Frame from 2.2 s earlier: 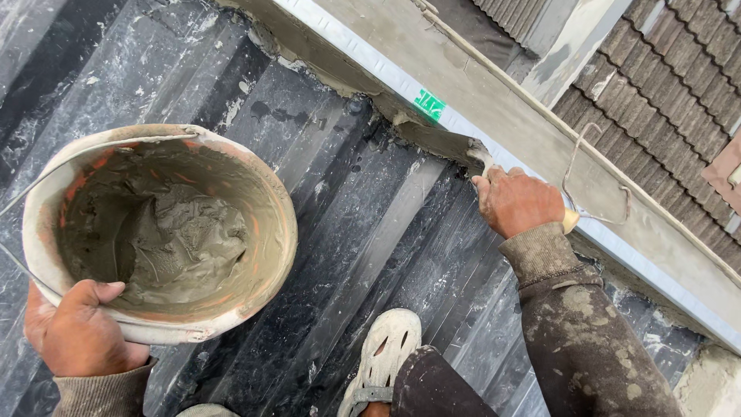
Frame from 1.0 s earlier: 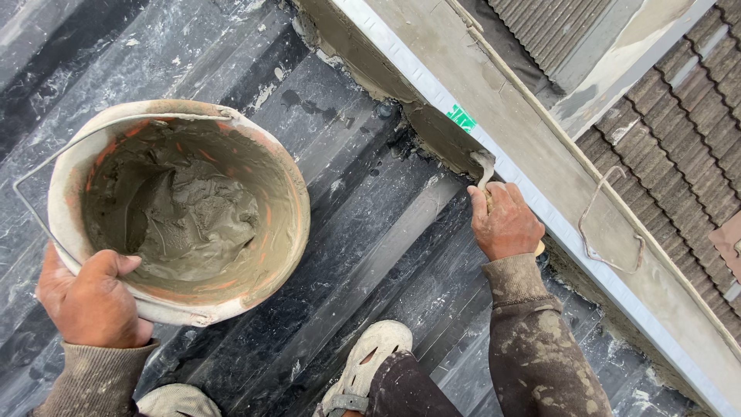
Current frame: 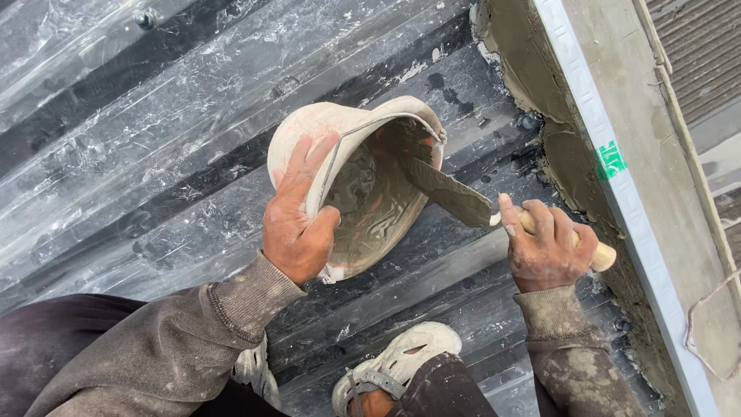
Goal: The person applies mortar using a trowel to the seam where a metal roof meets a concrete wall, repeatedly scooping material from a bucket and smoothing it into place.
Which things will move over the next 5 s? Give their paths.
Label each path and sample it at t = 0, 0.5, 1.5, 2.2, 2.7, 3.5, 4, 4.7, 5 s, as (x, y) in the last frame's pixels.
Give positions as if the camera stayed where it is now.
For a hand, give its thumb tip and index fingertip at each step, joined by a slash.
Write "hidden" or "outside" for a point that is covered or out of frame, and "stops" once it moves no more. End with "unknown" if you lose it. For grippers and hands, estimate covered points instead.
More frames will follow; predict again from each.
white and orange mortar bucket: (357, 188) (353, 173) (333, 183) (352, 195) (332, 181) (331, 171) (355, 185) (360, 199) (360, 198)
steel trowel with wooden handle: (478, 211) (410, 288) (425, 322) (498, 260) (560, 211) (572, 203) (448, 245) (409, 195) (413, 200)
left hand: (326, 216)/(333, 140) (299, 198)/(291, 124) (271, 209)/(265, 153) (299, 219)/(288, 143) (278, 203)/(277, 144) (275, 197)/(270, 140) (306, 220)/(281, 141) (317, 238)/(310, 160) (317, 238)/(301, 156)
right hand: (518, 221)/(503, 201) (428, 316)/(431, 303) (448, 358)/(457, 343) (514, 276)/(521, 262) (543, 239)/(557, 243) (559, 239)/(574, 243) (465, 286)/(482, 281) (420, 225)/(429, 213) (429, 234)/(438, 220)

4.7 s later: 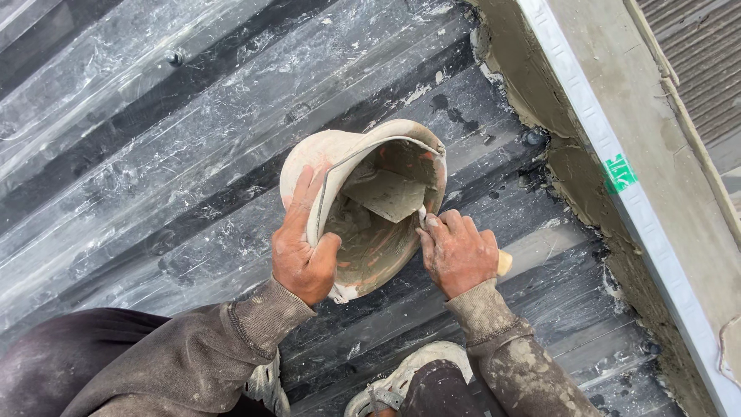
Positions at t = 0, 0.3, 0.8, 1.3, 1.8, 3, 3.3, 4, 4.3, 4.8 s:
white and orange mortar bucket: (364, 206) (364, 205) (346, 192) (344, 187) (353, 189) (347, 185) (342, 186) (343, 183) (338, 174) (333, 175)
steel trowel with wooden handle: (411, 206) (414, 209) (555, 219) (603, 214) (569, 194) (597, 204) (583, 215) (570, 229) (568, 208) (564, 229)
left hand: (326, 242)/(319, 172) (325, 242)/(311, 169) (300, 220)/(292, 172) (298, 215)/(289, 162) (305, 211)/(298, 162) (299, 212)/(293, 160) (296, 211)/(289, 160) (295, 205)/(289, 155) (292, 198)/(284, 143) (287, 201)/(279, 149)
right hand: (423, 234)/(430, 222) (431, 241)/(438, 228) (542, 257)/(556, 260) (596, 249)/(605, 260) (547, 219)/(564, 226) (569, 233)/(585, 239) (571, 249)/(589, 256) (554, 256)/(574, 260) (552, 234)/(568, 242) (551, 252)/(571, 258)

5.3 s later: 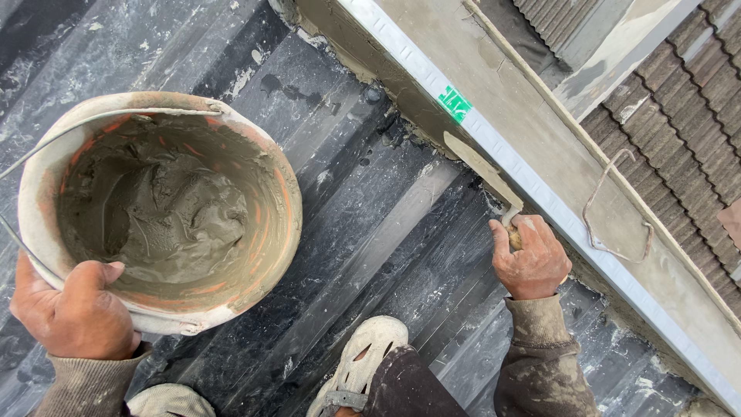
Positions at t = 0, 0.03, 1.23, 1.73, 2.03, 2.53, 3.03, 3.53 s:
white and orange mortar bucket: (161, 212) (160, 210) (157, 204) (179, 222) (213, 218) (199, 217) (223, 206) (384, 189)
steel trowel with wooden handle: (499, 189) (499, 192) (479, 176) (481, 205) (318, 247) (279, 271) (309, 259) (490, 208)
left hand: (104, 264)/(66, 207) (104, 263)/(66, 206) (106, 261)/(64, 198) (119, 270)/(91, 214) (150, 256)/(113, 179) (154, 255)/(122, 179) (172, 219)/(146, 179) (365, 218)/(326, 156)
right hand: (494, 220)/(514, 223) (494, 222)/(514, 224) (474, 209)/(493, 208) (463, 244)/(470, 242) (355, 261)/(355, 235) (317, 258)/(299, 237) (325, 295)/(323, 276) (462, 272)/(469, 257)

